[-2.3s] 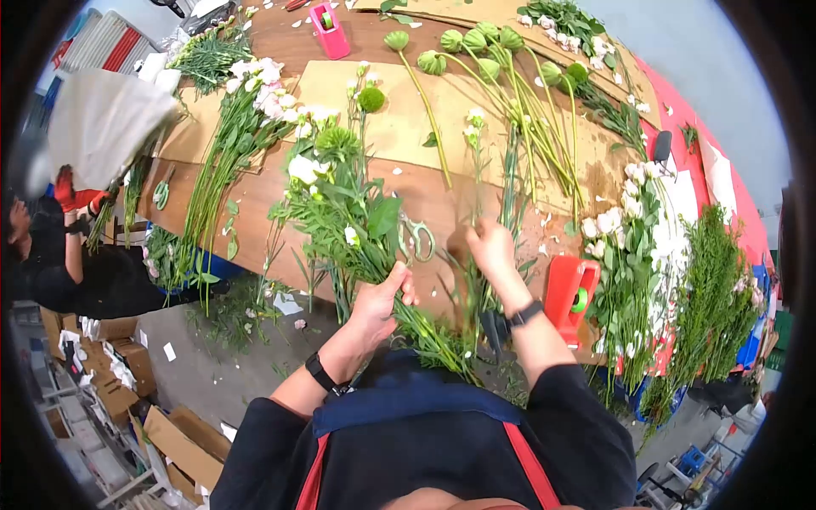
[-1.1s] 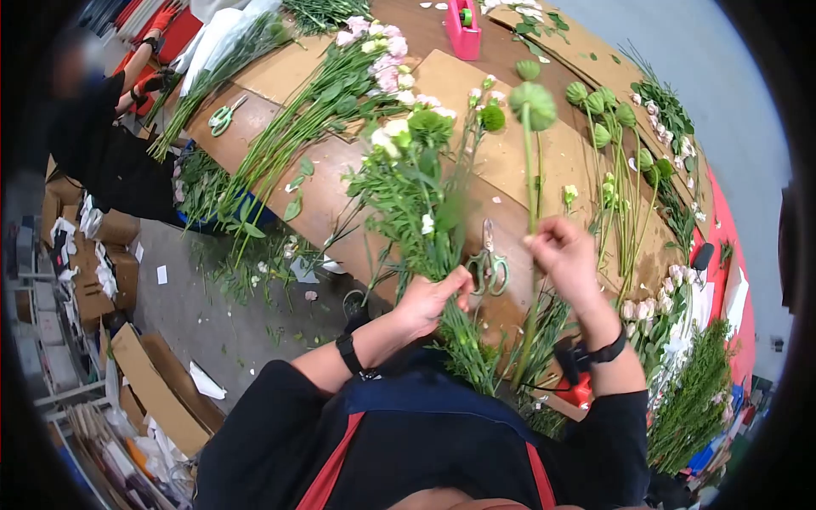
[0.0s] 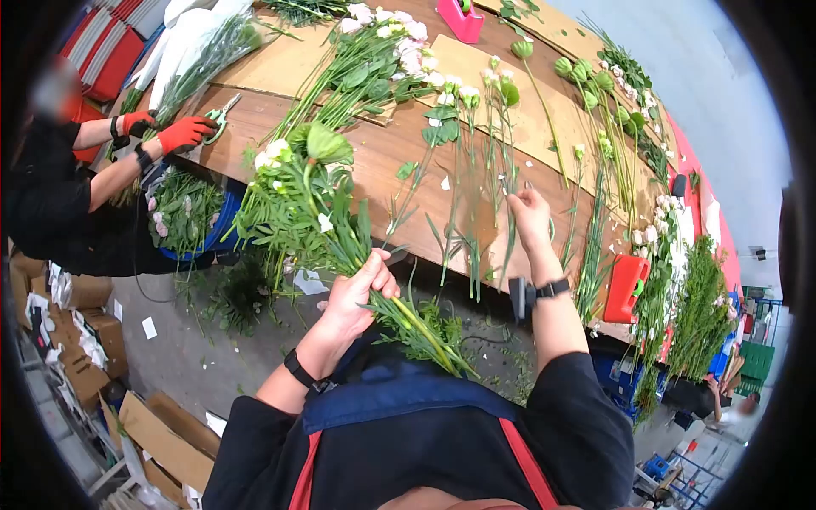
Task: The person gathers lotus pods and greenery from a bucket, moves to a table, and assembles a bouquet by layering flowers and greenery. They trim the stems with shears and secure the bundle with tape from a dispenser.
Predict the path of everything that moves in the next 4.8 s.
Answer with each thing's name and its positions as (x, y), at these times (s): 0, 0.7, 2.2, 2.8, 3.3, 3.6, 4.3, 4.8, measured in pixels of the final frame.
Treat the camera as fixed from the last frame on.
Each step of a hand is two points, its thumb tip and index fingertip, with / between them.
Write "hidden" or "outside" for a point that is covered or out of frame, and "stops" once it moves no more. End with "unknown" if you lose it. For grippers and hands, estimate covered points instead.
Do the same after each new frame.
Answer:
mixed bouquet with pink and white flowers: (334, 242) (337, 216) (208, 278) (214, 274) (233, 227) (285, 218) (570, 311) (602, 339)
green lotus pod stem: (338, 210) (356, 189) hidden hidden hidden hidden hidden hidden
pink lisianthus stem: hidden hidden (328, 91) (401, 54) (291, 117) (292, 184) hidden hidden
left hand: (375, 254)/(386, 257) (388, 241)/(398, 239) (226, 274)/(239, 277) (228, 267)/(244, 272) (266, 244)/(296, 238) (342, 246)/(356, 253) (612, 359)/(627, 350) (622, 350)/(619, 346)
right hand: (510, 197)/(514, 196) (425, 292)/(424, 285) (305, 101)/(309, 106) (360, 136)/(362, 137) (338, 263)/(339, 252) (357, 307)/(358, 256) (598, 386)/(602, 372) (632, 316)/(630, 316)

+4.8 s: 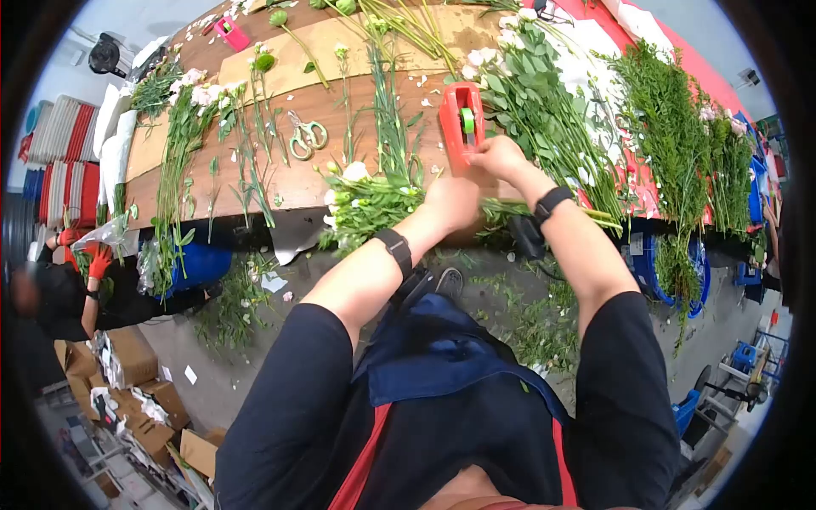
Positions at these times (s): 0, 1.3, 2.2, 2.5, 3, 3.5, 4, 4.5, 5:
mixed bouquet with pink and white flowers: (402, 204) (393, 175) (529, 170) (584, 225) (603, 155) (729, 140) (712, 158) stops
bouquet of greenery with white rose: hidden hidden hidden hidden hidden hidden hidden (659, 154) (574, 125)
left hand: (466, 208)/(462, 204) (460, 185)/(454, 173) (505, 144)/(489, 179) (591, 195)/(551, 230) (646, 207)/(650, 181) (685, 191)/(693, 180) (678, 188)/(682, 180) (671, 166)/(671, 167) (595, 144)/(597, 154)
right hand: (472, 157)/(478, 159) (470, 196)/(463, 205) (550, 251)/(556, 233) (560, 209)/(551, 195) (679, 248)/(699, 219) (736, 180)/(740, 178) (710, 187)/(711, 185) (678, 213)/(685, 190) (619, 140)/(619, 144)

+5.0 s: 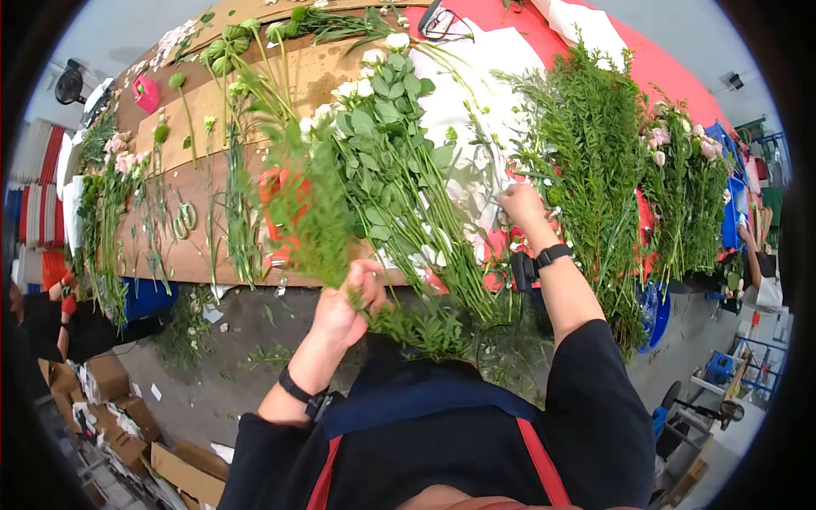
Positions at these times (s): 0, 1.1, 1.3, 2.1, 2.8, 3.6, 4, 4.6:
bouquet of greenery with white rose: (329, 242) (397, 224) (398, 224) (320, 258) (258, 266) (259, 343) (247, 358) (250, 359)
bunch of feathery greenery: (593, 166) (598, 144) (621, 153) (602, 163) stops
leafy white rose stem: hidden hidden hidden (409, 140) (383, 150) (244, 319) hidden hidden
left hand: (356, 265)/(376, 268) (424, 249)/(430, 250) (417, 246)/(422, 245) (344, 260)/(354, 258) (277, 271)/(290, 266) (305, 352)/(309, 353) (277, 370)/(289, 361) (277, 365)/(288, 357)
right hand: (502, 195)/(507, 198) (611, 191)/(616, 191) (628, 191)/(633, 194) (423, 179)/(433, 176) (440, 262)/(438, 263) (369, 341)/(372, 335) (464, 208)/(471, 202) (471, 203)/(482, 192)

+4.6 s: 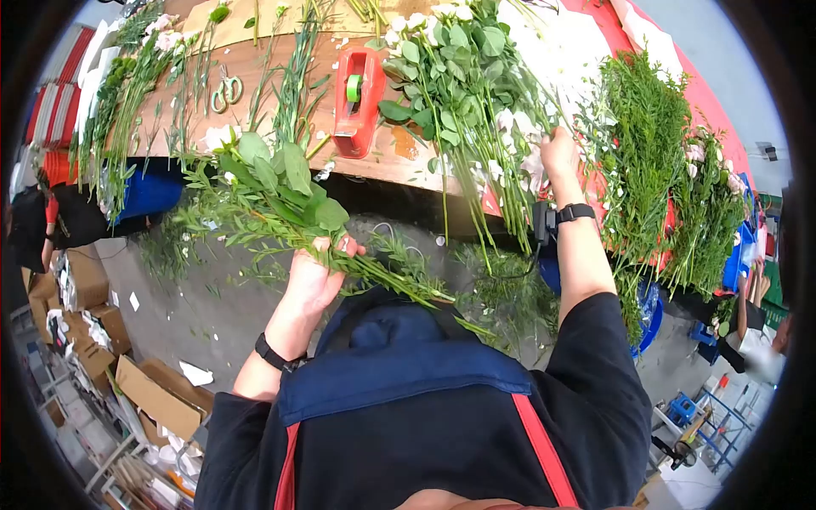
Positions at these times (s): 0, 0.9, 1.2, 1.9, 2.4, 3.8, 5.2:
bouquet of greenery with white rose: (293, 219) (299, 226) (300, 226) (295, 230) (280, 232) (172, 143) (185, 67)
left hand: (330, 229)/(340, 227) (333, 234)/(339, 233) (333, 229)/(340, 233) (330, 235)/(339, 229) (321, 233)/(326, 232) (192, 150)/(196, 154) (196, 67)/(209, 66)
right hand: (542, 136)/(552, 131) (536, 132)/(543, 118) (501, 153)/(508, 133) (504, 151)/(506, 142) (493, 162)/(497, 153) (430, 153)/(447, 144) (225, 31)/(231, 35)

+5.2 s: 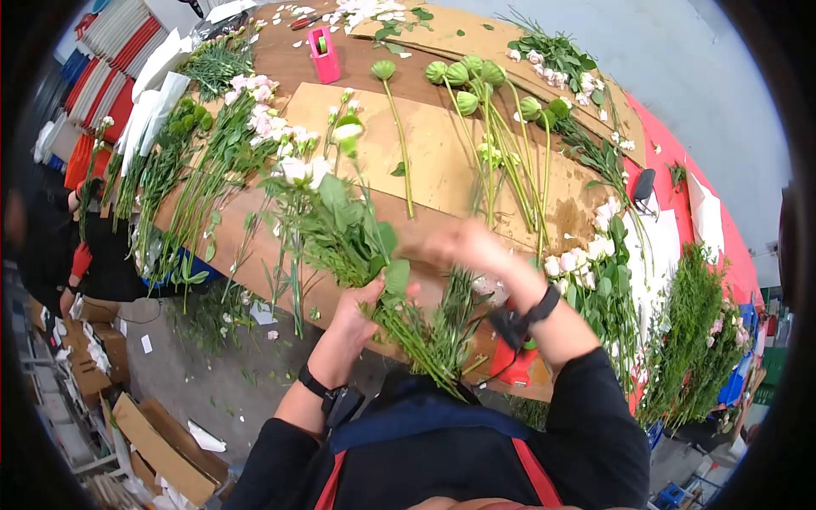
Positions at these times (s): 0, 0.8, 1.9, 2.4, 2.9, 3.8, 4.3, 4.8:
bouquet of greenery with white rose: (360, 261) (347, 255) (215, 339) (323, 280) (404, 236) (286, 303) (181, 350) (170, 323)
green lotus pod stem: (491, 159) (463, 173) (192, 346) (313, 262) (422, 207) hidden hidden hidden
green ball dianthus stem: hidden hidden hidden (574, 152) (589, 150) (329, 268) (181, 321) hidden
left hand: (384, 277)/(399, 278) (373, 266)/(391, 271) (231, 343)/(250, 334) (355, 294)/(365, 321) (434, 255)/(441, 280) (317, 324)/(332, 324) (200, 358)/(211, 363) (175, 316)/(186, 320)
right hand: (437, 247)/(437, 249) (469, 237)/(476, 233) (286, 388)/(288, 371) (591, 223)/(592, 221) (605, 180)/(608, 174) (398, 340)/(401, 331) (203, 375)/(203, 368) (244, 369)/(249, 354)

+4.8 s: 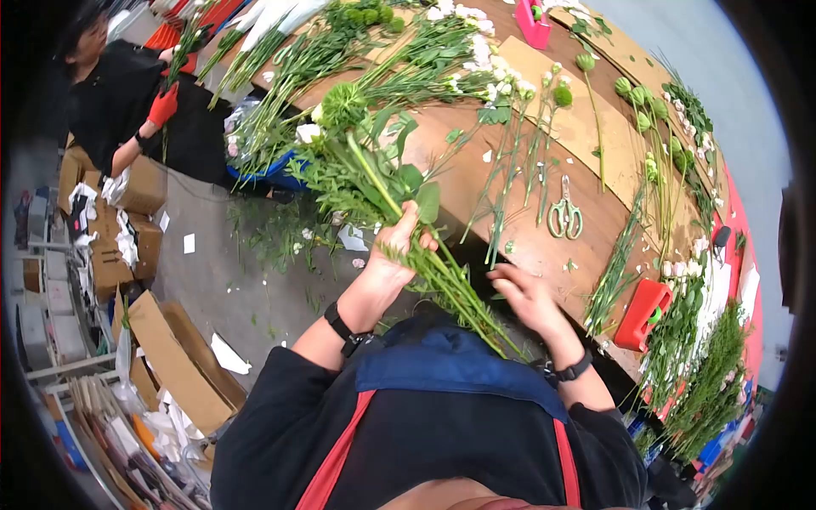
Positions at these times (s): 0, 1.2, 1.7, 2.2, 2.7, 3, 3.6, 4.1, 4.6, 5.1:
bouquet of greenery with white rose: (389, 210) (365, 126) (366, 101) (289, 91) (233, 139) (240, 127) (330, 100) (393, 91) (388, 85) (374, 71)
pink carnation stem: (507, 172) (436, 113) (370, 71) hidden hidden hidden hidden hidden hidden hidden
white budded flower stems: hidden hidden hidden (372, 57) (379, 88) (388, 82) (599, 190) (624, 207) (640, 201) (605, 184)
left hand: (412, 202)/(420, 212) (388, 139)/(402, 149) (373, 128)/(380, 142) (321, 107)/(329, 116) (256, 141)/(266, 150) (259, 129)/(268, 140) (349, 110)/(355, 128) (415, 105)/(419, 122) (411, 98)/(417, 114) (397, 97)/(407, 112)
right hand: (498, 285)/(497, 270) (439, 187)/(446, 190) (380, 183)/(386, 182) (402, 150)/(403, 160) (416, 89)/(417, 98) (432, 95)/(429, 99) (633, 176)/(632, 182) (607, 249)/(606, 254) (610, 265)/(611, 266) (572, 253)/(575, 251)

